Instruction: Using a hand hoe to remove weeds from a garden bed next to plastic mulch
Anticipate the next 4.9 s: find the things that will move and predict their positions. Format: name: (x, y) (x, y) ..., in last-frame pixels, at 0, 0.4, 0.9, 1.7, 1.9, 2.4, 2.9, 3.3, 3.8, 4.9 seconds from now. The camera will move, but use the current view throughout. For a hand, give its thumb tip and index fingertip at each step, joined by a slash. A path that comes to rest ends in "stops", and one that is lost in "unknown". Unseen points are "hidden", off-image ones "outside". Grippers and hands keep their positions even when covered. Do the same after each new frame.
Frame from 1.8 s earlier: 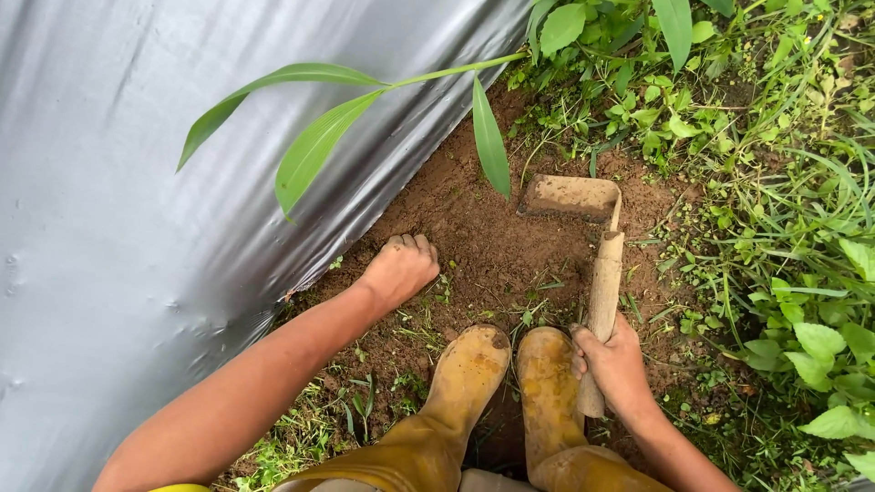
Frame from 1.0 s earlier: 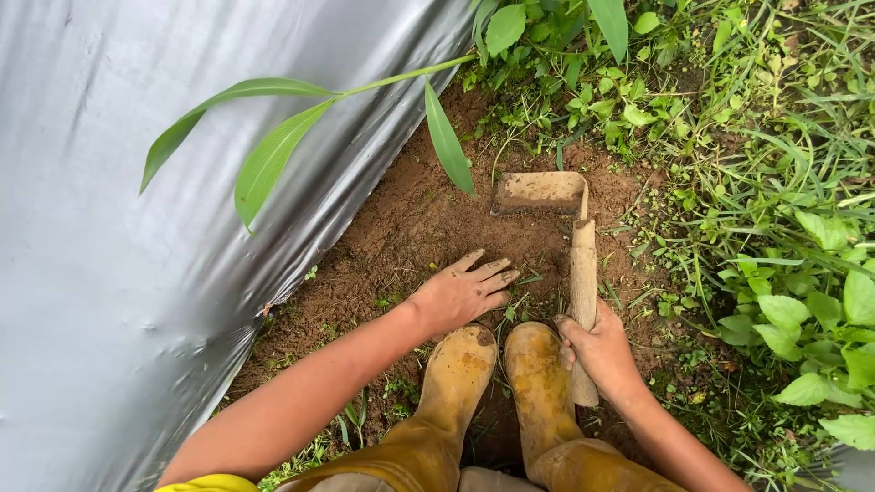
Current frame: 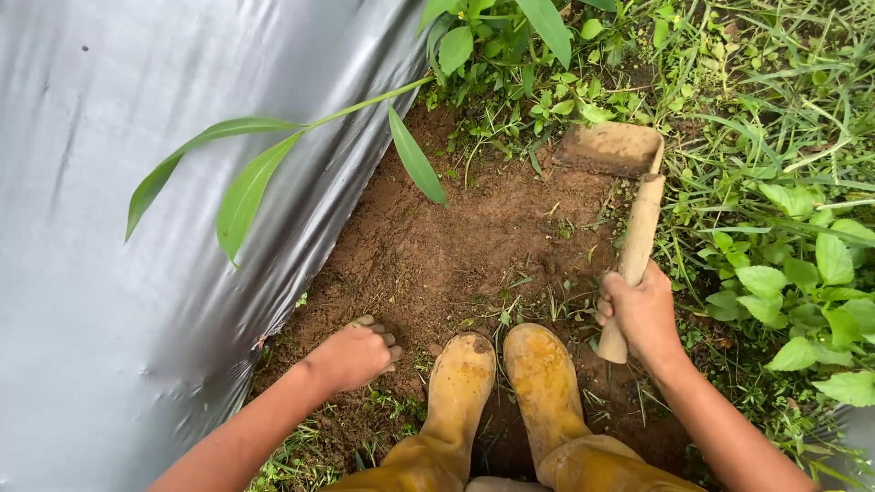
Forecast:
hand hoe with wooden handle: (645, 205) (629, 282) (720, 403) (772, 256) (754, 245) outside outside (824, 203) (763, 224) (772, 265)
left hand: (390, 367)/(385, 364) (398, 322)/(419, 327) (466, 292)/(489, 284) (426, 273)/(484, 275) (482, 197)/(521, 205) (624, 131)/(635, 158) (666, 150)/(686, 188) (621, 191)/(636, 227) (674, 197)/(677, 227) (639, 168)/(642, 172)
right hand: (600, 286)/(605, 280) (624, 366)/(624, 354) outside/(724, 488) (701, 314)/(717, 329) (691, 308)/(699, 329) outside outside (767, 242)/(759, 256) (718, 271)/(705, 277) (722, 279)/(705, 286)

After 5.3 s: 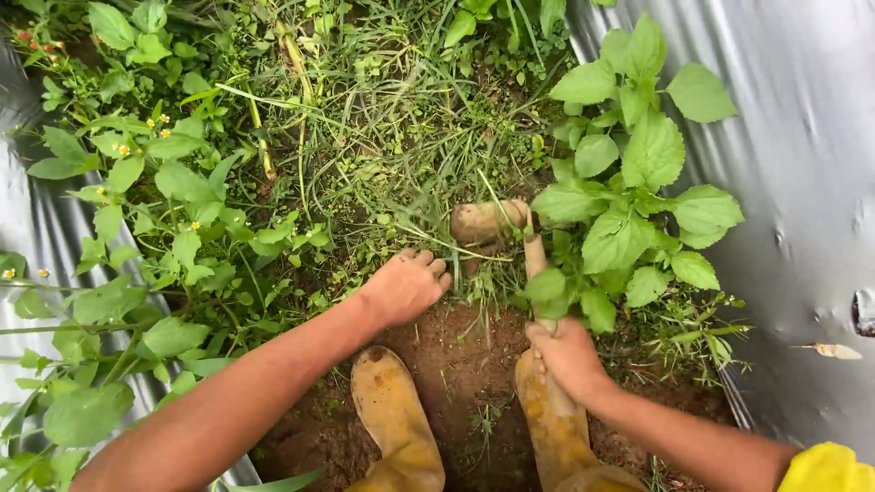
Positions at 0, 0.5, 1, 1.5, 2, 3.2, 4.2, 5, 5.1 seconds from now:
hand hoe with wooden handle: (535, 257) (536, 278) (551, 239) (526, 260) (524, 285) (601, 369) (626, 398) (777, 454) (746, 433)
left hand: (415, 287)/(433, 285) (421, 301)/(435, 299) (422, 322)/(421, 312) (397, 325)/(373, 329) (395, 325)/(370, 325) (424, 352)/(419, 352) (420, 359)/(417, 343) (599, 223)/(673, 278) (570, 221)/(637, 269)
right hand: (531, 327)/(531, 347) (532, 345)/(531, 353) (540, 319)/(539, 330) (532, 328)/(530, 334) (563, 356)/(565, 344) (608, 445)/(615, 444) (630, 477)/(641, 468) (701, 464)/(714, 464) (682, 457)/(700, 458)

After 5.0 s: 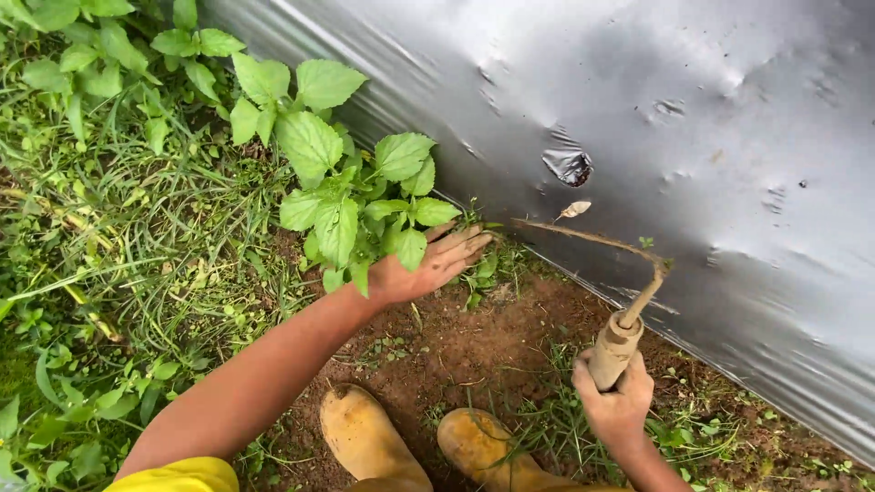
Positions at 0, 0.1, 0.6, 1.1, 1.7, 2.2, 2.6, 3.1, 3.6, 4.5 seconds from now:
hand hoe with wooden handle: (629, 317) (608, 311) (559, 304) (543, 293) (525, 303) (511, 292) (507, 296) (515, 304) (499, 317) (580, 338)
left hand: (387, 215)/(464, 224) (372, 225)/(453, 229) (463, 247)/(449, 267) (461, 274)/(467, 262) (459, 276)/(457, 277) (455, 274)/(436, 296) (442, 277)/(441, 288) (453, 284)/(440, 300) (371, 297)/(397, 279) (412, 307)/(402, 320)
right hand: (578, 364)/(589, 357) (570, 364)/(585, 356) (540, 351)/(565, 338) (526, 338)/(541, 339) (524, 353)/(542, 344) (532, 349)/(545, 334) (540, 356)/(547, 345) (540, 363)/(554, 349) (540, 360)/(549, 352) (571, 391)/(581, 384)

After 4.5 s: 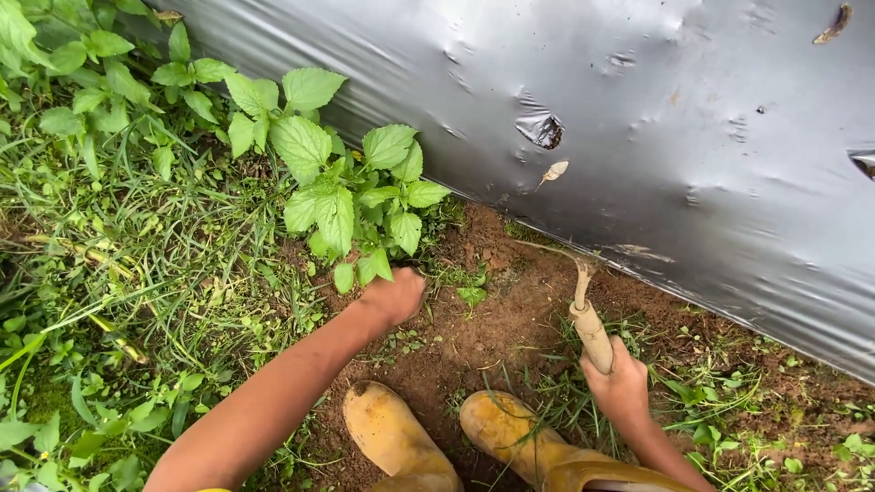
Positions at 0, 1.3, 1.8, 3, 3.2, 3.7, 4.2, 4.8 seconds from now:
hand hoe with wooden handle: (582, 309) (559, 304) (536, 286) (446, 243) (479, 255) (615, 327) (524, 269) (649, 356)
left hand: (413, 295)/(405, 309) (448, 312)/(424, 324) (454, 375)/(427, 374) (462, 375)/(472, 366) (464, 375)/(475, 367) (474, 379)/(480, 367) (487, 368)/(483, 357) (499, 380)/(499, 359)
right hand: (581, 361)/(589, 353) (568, 360)/(580, 334) (539, 351)/(544, 348) (498, 303)/(500, 292) (518, 310)/(523, 281) (638, 400)/(642, 383) (555, 336)/(562, 315) (664, 416)/(677, 388)

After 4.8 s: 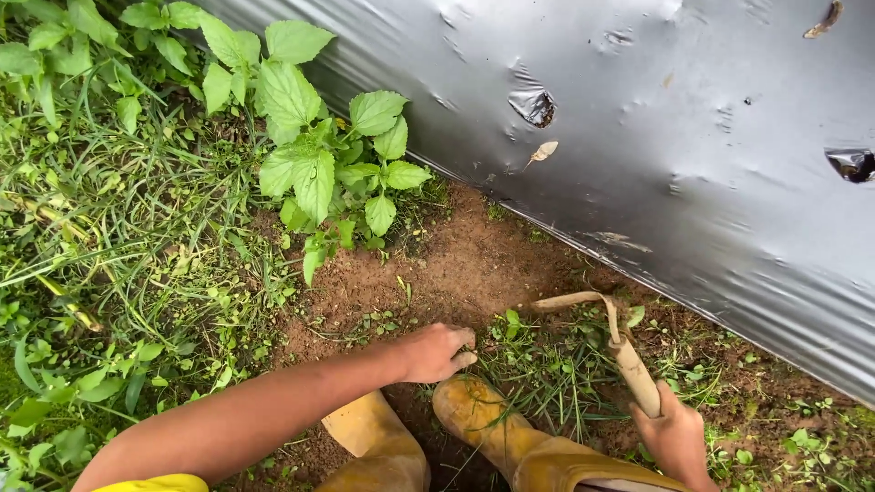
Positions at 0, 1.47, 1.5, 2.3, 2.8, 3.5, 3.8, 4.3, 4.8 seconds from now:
hand hoe with wooden handle: (621, 348) (604, 176) (591, 168) (445, 226) (348, 191) (382, 218) (382, 205) (385, 216) (392, 216)
left hand: (475, 363)/(476, 343) (362, 193)/(369, 136) (355, 192)/(368, 138) (331, 220)/(328, 181) (355, 229)/(341, 207) (351, 232)/(349, 219) (357, 234)/(355, 223) (325, 230)/(345, 212) (324, 232)/(344, 223)
right hand: (631, 406)/(645, 380) (586, 259)/(617, 241) (581, 253)/(611, 228) (460, 278)/(475, 255) (389, 238)/(393, 220) (419, 270)/(426, 246) (413, 264)/(423, 242) (424, 275)/(433, 256) (420, 278)/(435, 255)

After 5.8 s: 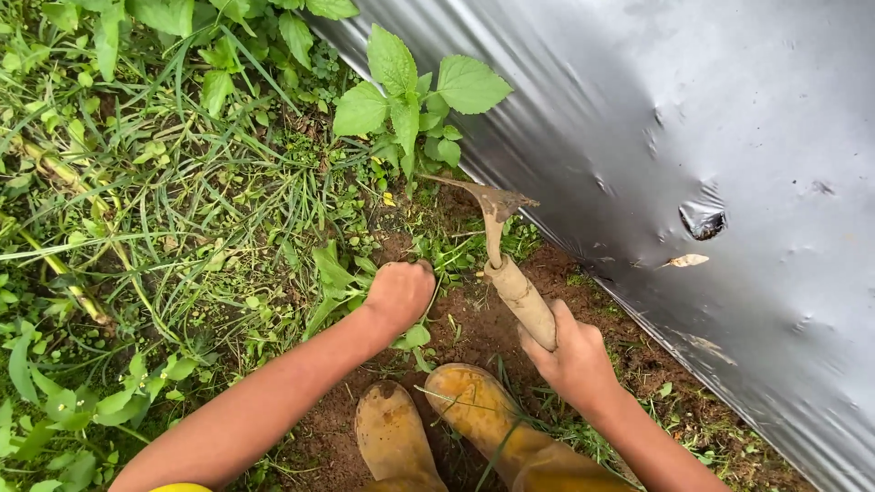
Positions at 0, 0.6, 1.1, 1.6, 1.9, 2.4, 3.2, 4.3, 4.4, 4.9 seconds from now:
hand hoe with wooden handle: (500, 271) (521, 285) (525, 304) (551, 313) (552, 314) (566, 312) (542, 302) (505, 253) (501, 247) (491, 220)
left hand: (403, 276)/(400, 293) (403, 284)/(406, 271) (401, 283)/(406, 268) (394, 282)/(395, 284) (398, 281)/(397, 279) (391, 280)/(388, 286) (417, 280)/(408, 267) (415, 289)/(409, 292) stops
right hand: (523, 336)/(542, 323) (532, 347)/(549, 331) (537, 363)/(548, 347) (549, 371)/(561, 364) (555, 363)/(567, 353) (552, 351)/(564, 347) (540, 365)/(547, 352) (506, 328)/(513, 326) (501, 310)/(509, 318) (497, 302)/(497, 304)

